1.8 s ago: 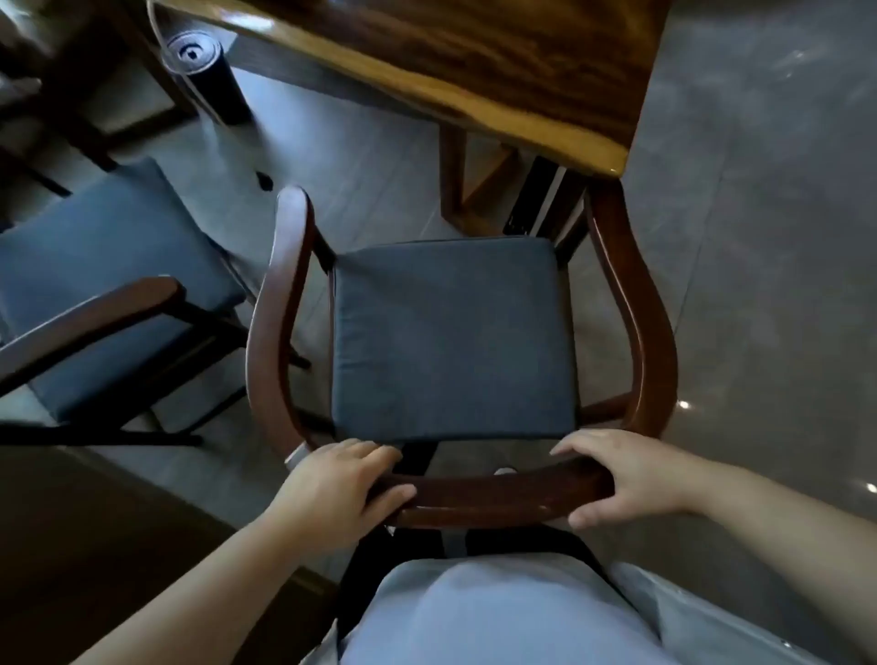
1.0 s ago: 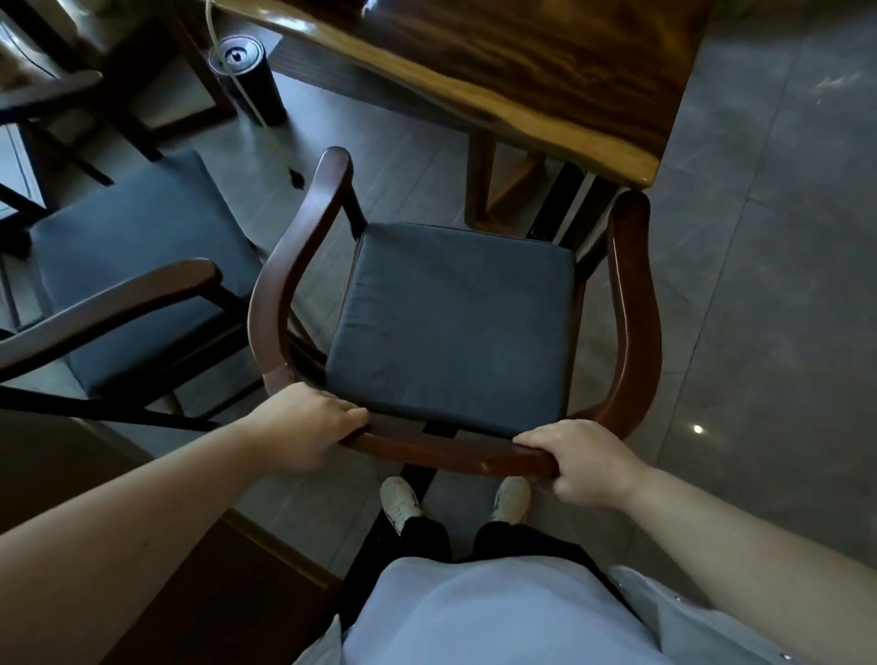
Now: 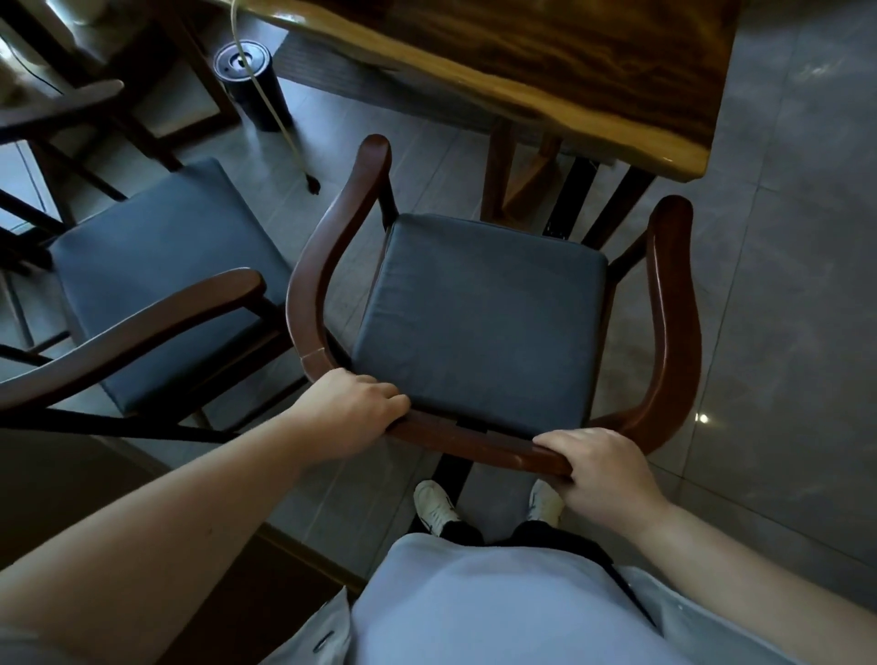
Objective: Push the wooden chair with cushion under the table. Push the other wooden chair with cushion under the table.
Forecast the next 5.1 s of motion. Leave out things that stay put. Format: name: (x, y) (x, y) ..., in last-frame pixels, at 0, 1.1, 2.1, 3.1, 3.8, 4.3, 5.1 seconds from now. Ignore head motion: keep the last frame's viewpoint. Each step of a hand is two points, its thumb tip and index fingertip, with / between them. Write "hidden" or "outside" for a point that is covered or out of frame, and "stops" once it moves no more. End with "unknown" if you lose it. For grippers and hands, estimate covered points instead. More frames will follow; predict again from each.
wooden armchair with blue cushion: (486, 329) (471, 301) (503, 289) (460, 270) (453, 254) (460, 256) (504, 256)
left hand: (395, 420)/(401, 411) (354, 369)/(366, 354) (469, 399)/(465, 396) (366, 357)/(385, 357) (358, 331)/(381, 329) (370, 354)/(387, 313) (165, 351)/(144, 323)
right hand: (548, 479)/(534, 450) (518, 448)/(503, 395) (652, 401)/(628, 376) (489, 413)/(469, 366) (462, 383)/(454, 352) (413, 374)/(430, 345) (268, 310)/(256, 277)

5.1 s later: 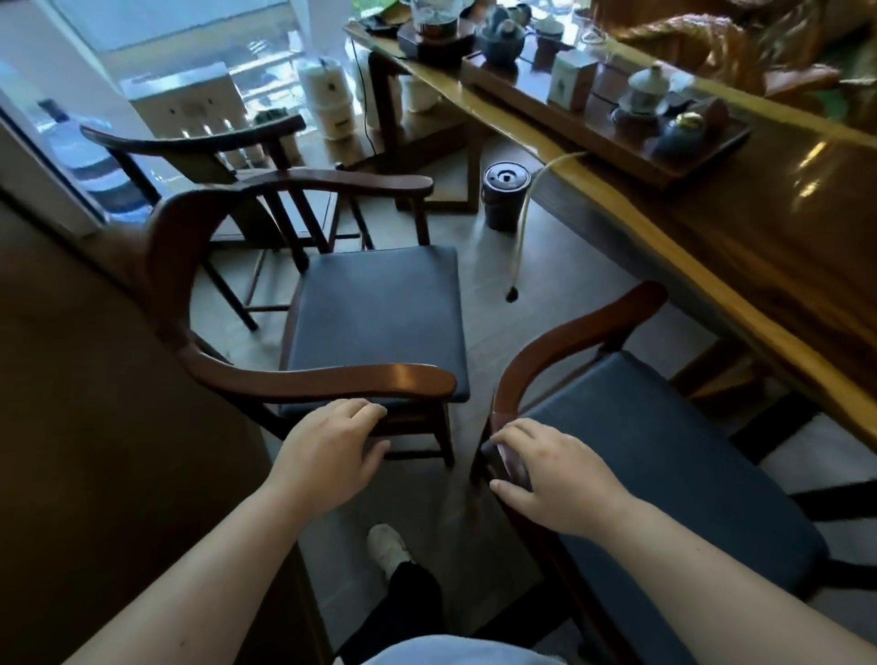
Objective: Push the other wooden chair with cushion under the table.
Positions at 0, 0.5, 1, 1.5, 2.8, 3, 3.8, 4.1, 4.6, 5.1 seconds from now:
wooden armchair with blue cushion: (367, 318) (367, 318) (371, 322) (370, 324) (412, 298) (413, 293) (387, 281) (392, 278) (414, 272) (403, 252)
left hand: (382, 451)/(379, 417) (291, 365)/(289, 331) (250, 367)/(254, 340) (207, 379)/(227, 347) (334, 361)/(332, 348) (323, 333)/(318, 324) (235, 262)/(253, 261) (239, 261)/(257, 266) (286, 282)/(295, 280) (275, 269)/(286, 263)
right hand: (484, 474)/(484, 429) (371, 406)/(379, 367) (333, 378)/(339, 344) (330, 398)/(335, 368) (472, 337)/(458, 327) (460, 341)/(453, 327) (312, 358)/(351, 358) (349, 367)/(358, 359) (414, 361)/(417, 349) (308, 312)/(329, 285)

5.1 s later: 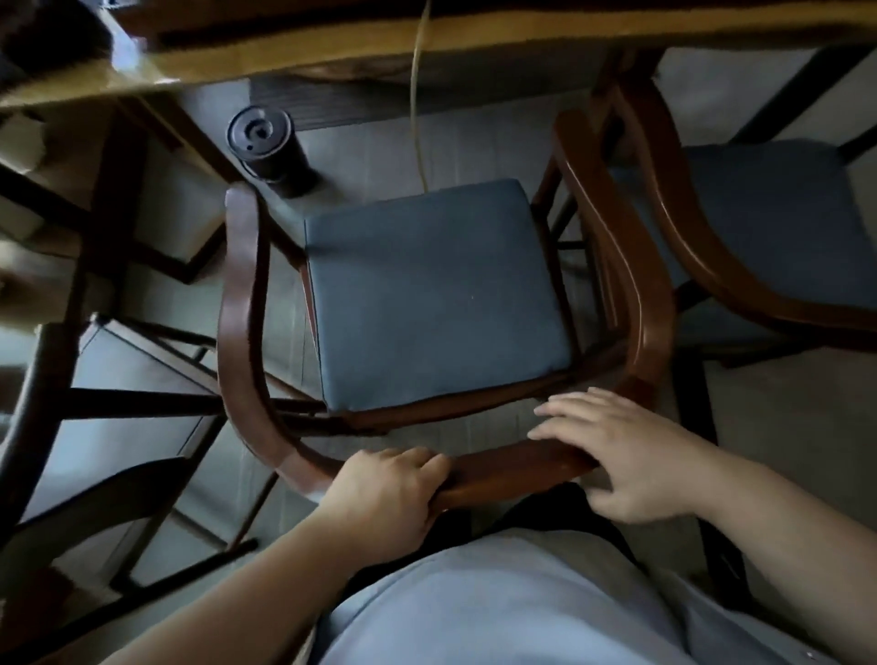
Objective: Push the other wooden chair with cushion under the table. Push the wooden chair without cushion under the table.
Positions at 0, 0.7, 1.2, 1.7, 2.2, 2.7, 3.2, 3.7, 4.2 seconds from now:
wooden armchair with blue cushion: (436, 302) (396, 284) (408, 274) (440, 262) (431, 262) (437, 268) (438, 264) (425, 245) (425, 245)
left hand: (440, 505)/(433, 482) (338, 436)/(337, 419) (395, 434)/(388, 426) (427, 410)/(415, 398) (393, 403)/(387, 387) (418, 414)/(406, 402) (415, 422)/(409, 404) (398, 408)/(368, 366) (110, 478)/(62, 458)
right hand: (575, 483)/(521, 431) (446, 449)/(451, 416) (517, 417)/(508, 386) (542, 382)/(531, 356) (507, 382)/(504, 351) (533, 394)/(527, 364) (541, 395)/(530, 363) (480, 406)/(452, 339) (295, 379)/(242, 318)

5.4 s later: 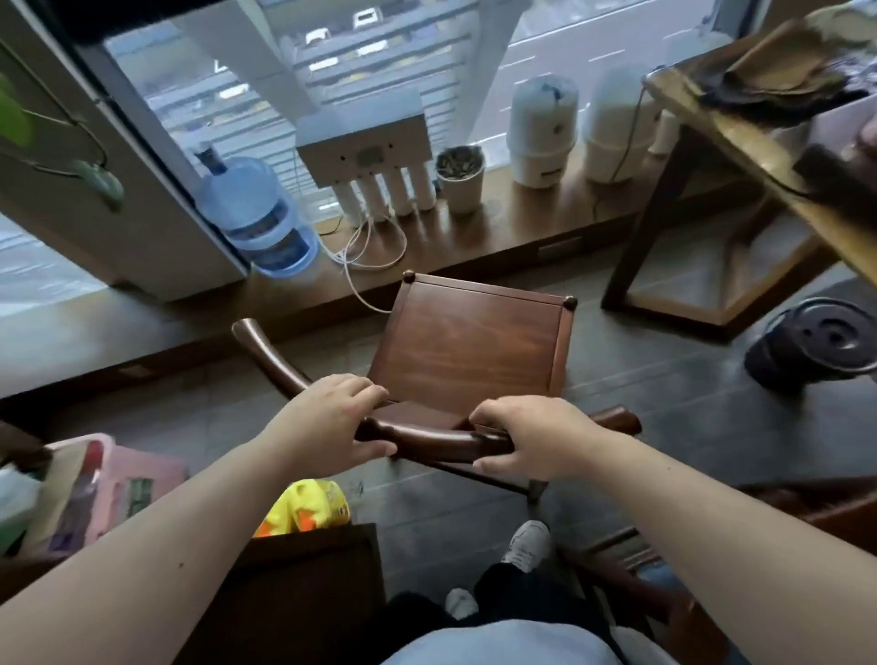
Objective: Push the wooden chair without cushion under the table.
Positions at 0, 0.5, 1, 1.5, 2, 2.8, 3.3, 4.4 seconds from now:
wooden chair without cushion: (469, 357) (464, 338) (443, 333) (470, 345) (556, 348) (619, 330) (618, 336) (659, 336)
left hand: (396, 448)/(384, 398) (357, 449)/(374, 410) (344, 425)/(357, 421) (370, 420)/(380, 413) (436, 387)/(455, 384) (499, 333)/(512, 338) (482, 320)/(493, 326) (534, 325)/(543, 333)
right hand: (472, 463)/(468, 420) (472, 463)/(489, 440) (475, 464)/(496, 467) (493, 486)/(510, 480) (543, 493)/(553, 489) (563, 459)/(577, 461) (533, 444)/(550, 447) (587, 458)/(603, 464)

